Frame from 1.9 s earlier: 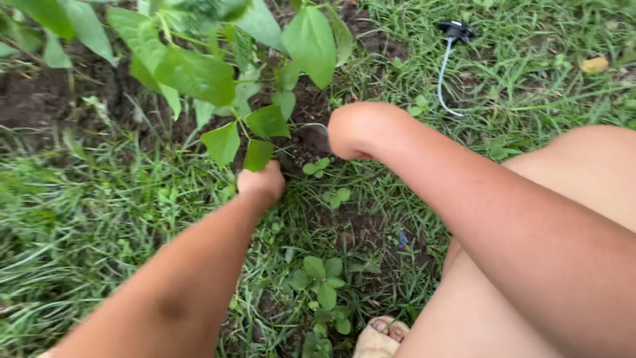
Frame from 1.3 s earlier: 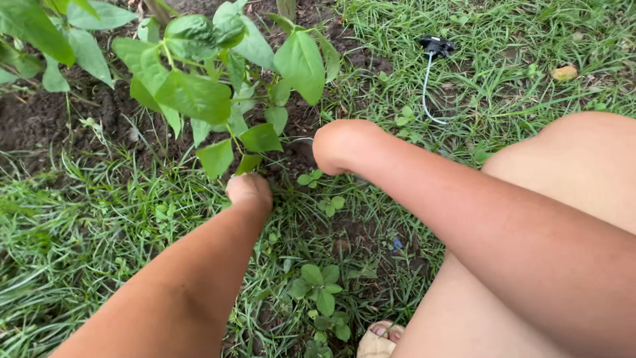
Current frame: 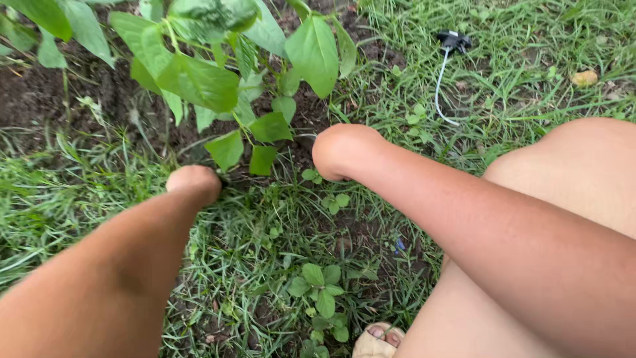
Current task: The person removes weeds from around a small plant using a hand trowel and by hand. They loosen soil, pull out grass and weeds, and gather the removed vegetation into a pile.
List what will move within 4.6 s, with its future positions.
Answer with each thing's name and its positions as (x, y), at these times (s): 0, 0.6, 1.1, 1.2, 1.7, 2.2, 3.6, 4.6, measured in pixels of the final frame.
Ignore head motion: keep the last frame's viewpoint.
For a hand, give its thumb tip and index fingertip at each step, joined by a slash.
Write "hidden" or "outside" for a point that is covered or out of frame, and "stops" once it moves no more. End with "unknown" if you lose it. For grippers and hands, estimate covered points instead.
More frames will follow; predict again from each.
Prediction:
hand trowel with pale green handle: (307, 146) (274, 161) (260, 165) hidden hidden hidden hidden (181, 165)
bunch of grass and weeds with soil-covered roots: (219, 179) (174, 222) (202, 210) (207, 208) (234, 197) hidden hidden (180, 198)
left hand: (209, 183)/(208, 183) (158, 250)/(161, 243) (210, 152)/(209, 155) (211, 153)/(209, 154) (213, 207)/(216, 203) (221, 172)/(220, 173) (184, 174)/(189, 177) (152, 185)/(155, 184)
right hand: (355, 170)/(352, 170) (303, 170)/(280, 145) (283, 175)/(286, 175) (290, 177)/(292, 176) (294, 184)/(295, 186) (293, 180)/(295, 185) (263, 194)/(266, 192) (201, 184)/(206, 178)

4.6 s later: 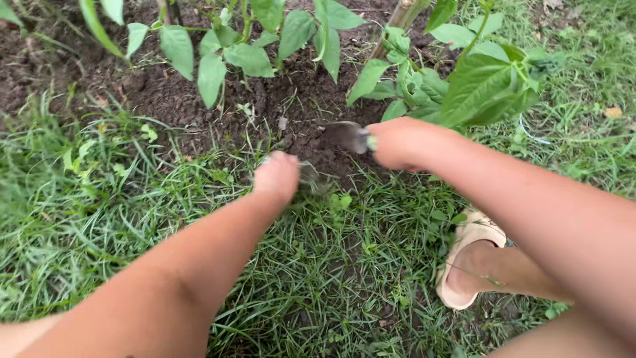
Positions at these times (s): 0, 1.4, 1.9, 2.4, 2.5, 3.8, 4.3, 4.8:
hand trowel with pale green handle: (364, 140) (334, 129) (336, 132) (336, 136) (335, 135) (338, 128) (289, 138) (294, 141)
bunch of grass and weeds with soil-covered roots: (309, 180) (283, 157) (299, 181) (265, 177) (269, 188) (289, 190) (233, 187) (242, 177)
left hand: (288, 166)/(285, 167) (263, 155)/(262, 148) (278, 187)/(278, 187) (244, 175)/(242, 179) (246, 187)/(244, 190) (259, 190)/(259, 187) (211, 189)/(215, 187) (217, 172)/(217, 170)
right hand: (388, 155)/(381, 153) (368, 157)/(372, 162) (365, 156)/(370, 162) (365, 156)/(372, 164) (365, 155)/(370, 163) (367, 137)/(366, 136) (327, 160)/(331, 167) (320, 153)/(321, 159)

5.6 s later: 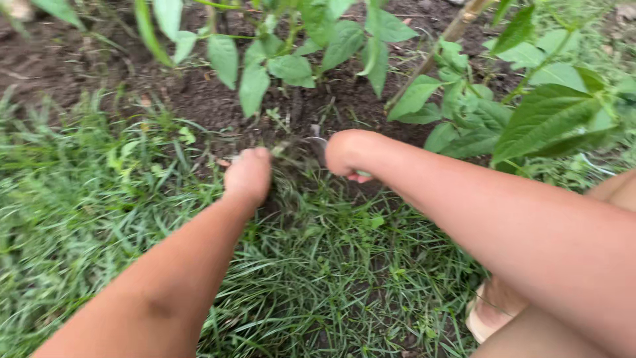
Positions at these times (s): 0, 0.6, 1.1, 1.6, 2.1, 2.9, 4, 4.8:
hand trowel with pale green handle: (320, 150) (317, 146) (318, 146) (312, 142) (319, 151) (311, 135) (264, 110) (251, 109)
bunch of grass and weeds with soil-covered roots: (284, 176) (316, 197) (294, 166) (283, 156) (254, 172) (300, 195) (251, 160) (216, 128)
left hand: (260, 160)/(259, 159) (290, 184)/(294, 176) (272, 165)/(271, 167) (263, 145)/(263, 148) (224, 165)/(224, 164) (268, 191)/(270, 191) (208, 153)/(210, 149) (200, 141)/(200, 145)
right hand: (349, 173)/(351, 178) (348, 170)/(346, 175) (345, 167)/(344, 172) (344, 164)/(343, 171) (346, 164)/(346, 172) (334, 149)/(326, 128) (298, 127)/(298, 125) (294, 124)/(297, 125)

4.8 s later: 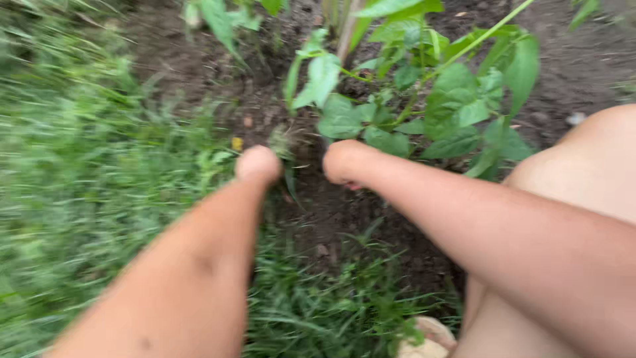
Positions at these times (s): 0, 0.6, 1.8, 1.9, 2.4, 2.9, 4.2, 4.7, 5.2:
bunch of grass and weeds with soil-covered roots: (286, 155) (278, 181) (291, 193) (318, 228) (311, 194) (298, 159) (282, 199) (295, 191) (295, 196)
left hand: (269, 161)/(268, 164) (251, 167)/(250, 169) (269, 199)/(263, 194) (296, 228)/(293, 227) (292, 160)/(286, 156) (275, 163)/(273, 164) (262, 197)/(257, 195) (271, 176)/(272, 171) (269, 186)/(269, 185)
right hand: (357, 178)/(359, 180) (348, 174)/(353, 179) (352, 176)/(348, 175) (344, 173)/(341, 174) (346, 169)/(344, 175) (345, 164)/(343, 167) (345, 167)/(343, 170) (342, 165)/(339, 169) (346, 168)/(346, 173)

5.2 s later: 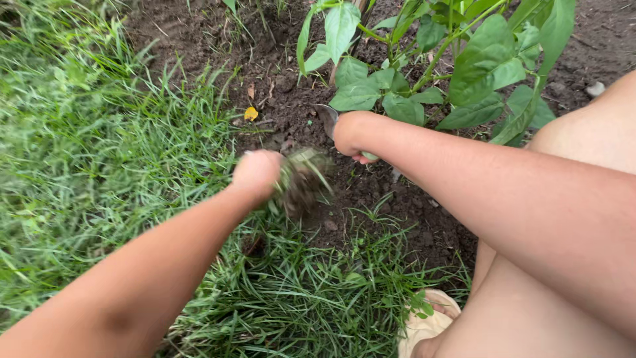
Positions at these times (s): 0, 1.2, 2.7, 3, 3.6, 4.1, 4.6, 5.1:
hand trowel with pale green handle: (329, 122) (325, 124) (329, 126) (332, 128) (326, 123) (330, 113) (332, 120) (258, 191)
bunch of grass and weeds with soil-covered roots: (299, 182) (266, 176) (260, 169) (266, 189) (274, 182) (257, 176) (248, 204) (181, 250)
left hand: (272, 172)/(272, 170) (239, 161)/(238, 165) (234, 171)/(230, 171) (238, 181)/(235, 184) (236, 169)/(234, 176) (230, 179)/(226, 182) (211, 219)/(206, 204) (166, 300)/(121, 279)
right hand: (353, 153)/(353, 159) (345, 146)/(344, 149) (346, 151)/(345, 156) (353, 154)/(355, 162) (338, 144)/(339, 150) (346, 141)/(345, 144) (355, 140)/(352, 141) (311, 200)/(287, 175)

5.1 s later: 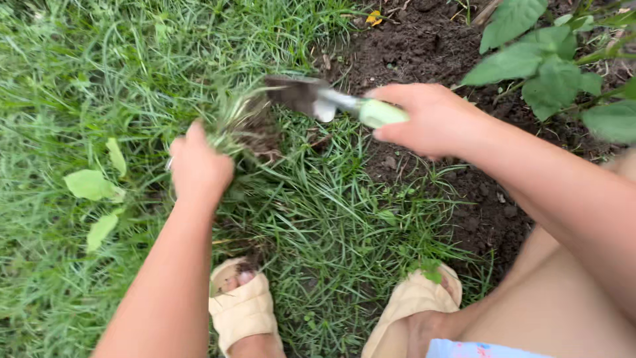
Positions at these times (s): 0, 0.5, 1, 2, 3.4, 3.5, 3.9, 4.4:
hand trowel with pale green handle: (336, 100) (332, 166) (283, 199) hidden hidden hidden hidden outside
bunch of grass and weeds with soil-covered roots: (245, 124) (240, 176) (222, 156) hidden hidden hidden (61, 205) (221, 99)
left hand: (219, 156)/(194, 122) (180, 193)/(198, 227) (230, 143)/(211, 180) unknown
right hand: (379, 132)/(368, 101) (375, 222)/(361, 170) (315, 262)/(311, 188) unknown

